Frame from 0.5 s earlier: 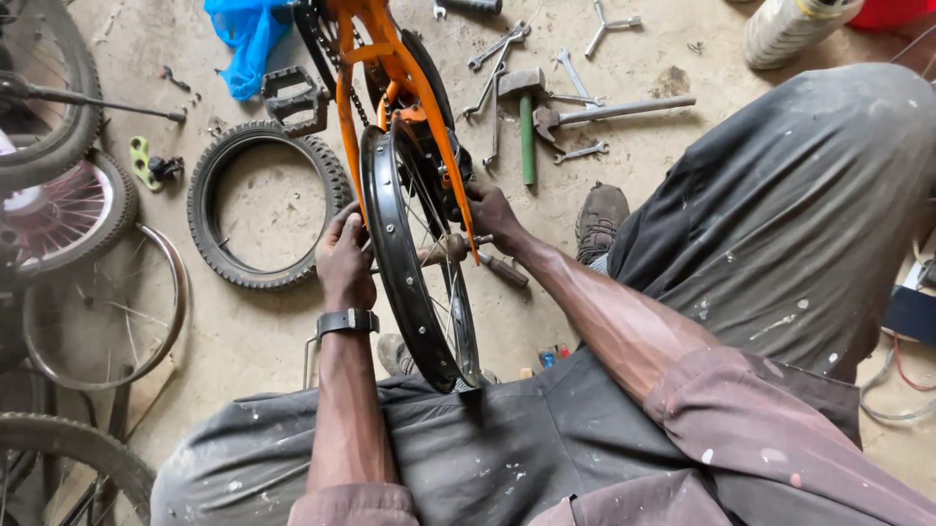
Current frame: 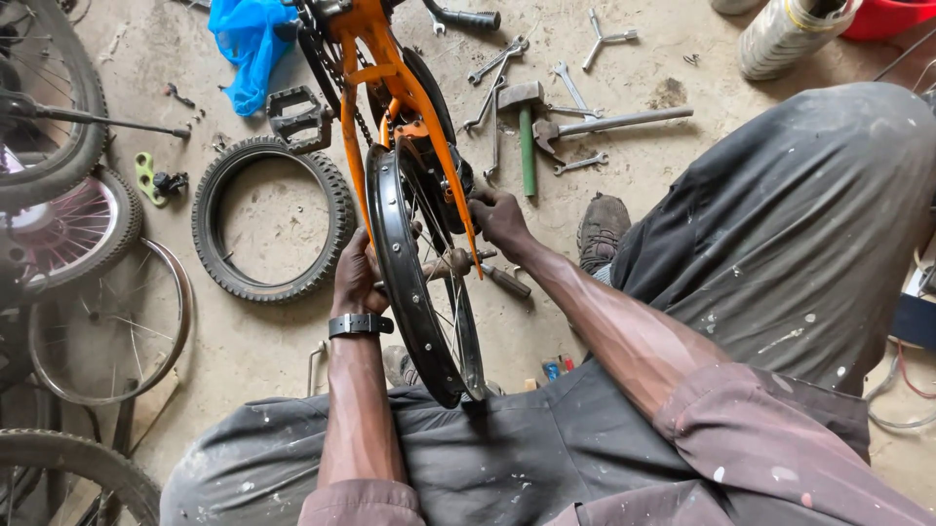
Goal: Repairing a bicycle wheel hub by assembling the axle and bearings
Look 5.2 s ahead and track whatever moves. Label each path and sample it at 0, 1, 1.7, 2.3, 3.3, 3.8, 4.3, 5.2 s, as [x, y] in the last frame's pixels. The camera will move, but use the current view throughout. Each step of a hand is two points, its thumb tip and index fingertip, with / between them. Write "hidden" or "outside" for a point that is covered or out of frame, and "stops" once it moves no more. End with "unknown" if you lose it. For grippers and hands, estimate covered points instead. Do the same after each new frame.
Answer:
black spoked wheel rim with hub: [427, 272] [426, 266] [427, 270] [430, 274] [453, 268] [442, 265] [454, 269] [455, 262]
orange bicycle frame: [389, 80] [395, 77] [396, 82] [400, 84] [360, 98] [342, 104] [349, 108] [355, 125]
left hand: [374, 226]/[399, 227] [385, 214]/[358, 173] [411, 224]/[423, 221] [418, 216]/[421, 215] [395, 242]/[420, 240] [397, 243]/[402, 232] [419, 240]/[419, 235] [419, 242]/[419, 240]
right hand: [469, 202]/[464, 202] [475, 155]/[467, 162] [477, 154]/[469, 161] [477, 157]/[469, 164] [453, 179]/[461, 197] [426, 213]/[444, 227] [403, 231]/[424, 240] [419, 204]/[436, 205]

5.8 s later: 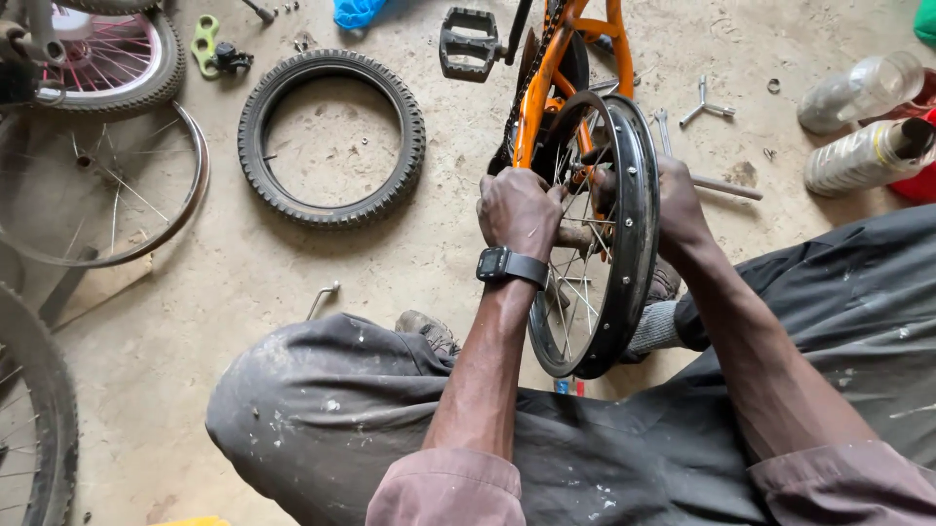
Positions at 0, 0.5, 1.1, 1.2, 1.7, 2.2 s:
black spoked wheel rim with hub: [591, 235] [592, 237] [602, 244] [602, 241] [604, 230] [600, 212]
orange bicycle frame: [576, 44] [581, 44] [605, 46] [615, 39] [634, 40] [590, 38]
left hand: [557, 194]/[546, 195] [545, 207]/[548, 203] [561, 199]/[566, 184] [565, 202]/[569, 185] [583, 204]/[583, 187] [573, 187]/[584, 178]
right hand: [620, 180]/[626, 180] [610, 171]/[615, 182] [612, 174]/[612, 185] [610, 176]/[610, 185] [670, 126]/[656, 134] [621, 147]/[613, 150]

